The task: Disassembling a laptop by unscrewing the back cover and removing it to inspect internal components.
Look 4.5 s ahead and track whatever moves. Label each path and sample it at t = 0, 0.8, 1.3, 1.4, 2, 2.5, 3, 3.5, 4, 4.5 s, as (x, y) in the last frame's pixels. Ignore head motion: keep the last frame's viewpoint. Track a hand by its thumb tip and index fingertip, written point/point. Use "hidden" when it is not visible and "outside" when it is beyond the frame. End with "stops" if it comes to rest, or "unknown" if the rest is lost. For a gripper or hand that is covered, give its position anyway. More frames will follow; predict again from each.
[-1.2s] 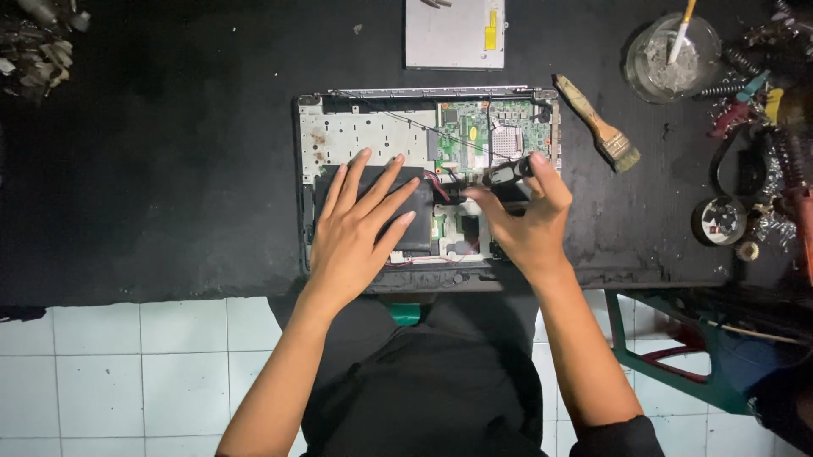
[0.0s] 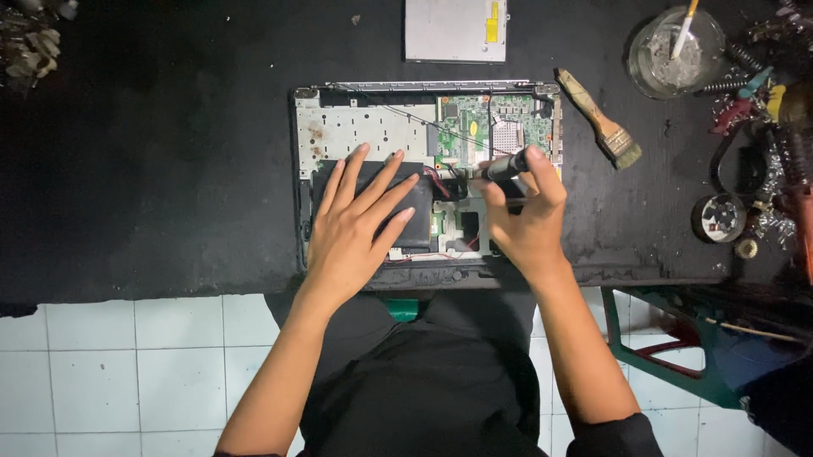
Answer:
black and silver screwdriver: (498, 169) (497, 173) (496, 171) (498, 171) (493, 175) (555, 167) (551, 324) (513, 313) stops
right hand: (483, 180)/(531, 149) (478, 187)/(530, 159) (485, 183)/(529, 156) (483, 183)/(528, 154) (489, 188)/(523, 167) (530, 162)/(616, 153) (543, 324)/(583, 296) (519, 305)/(538, 292) stops

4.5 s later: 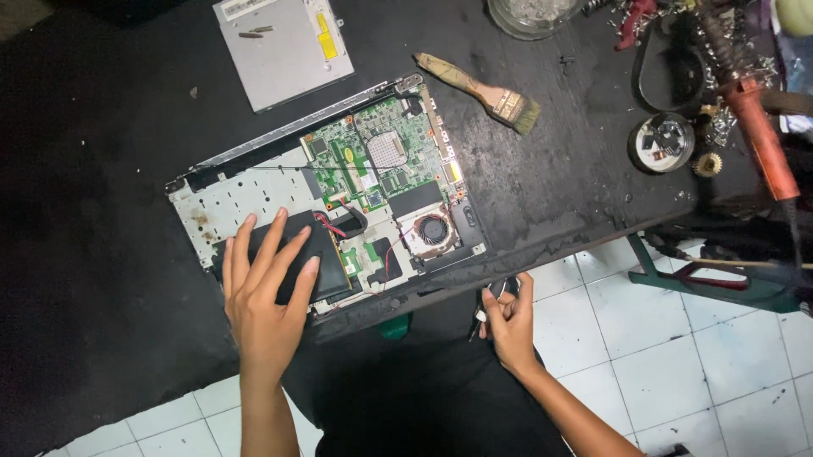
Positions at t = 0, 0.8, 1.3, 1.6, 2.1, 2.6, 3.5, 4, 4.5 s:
black and silver screwdriver: (490, 302) (487, 306) (487, 304) (492, 302) (492, 300) (492, 300) (495, 310) (496, 173) (458, 165)
left hand: (312, 263)/(309, 233) (305, 267)/(301, 232) (297, 270)/(295, 235) (292, 271)/(288, 235) (320, 309)/(297, 250) (347, 311)/(311, 252) (353, 325)/(317, 256) (341, 310)/(318, 259) (333, 307)/(318, 263)
right hand: (486, 295)/(502, 274) (486, 292)/(502, 276) (485, 291)/(501, 281) (490, 290)/(509, 274) (489, 287)/(508, 272) (491, 291)/(511, 272) (494, 305)/(519, 274) (485, 194)/(504, 138) (428, 222)/(423, 216)

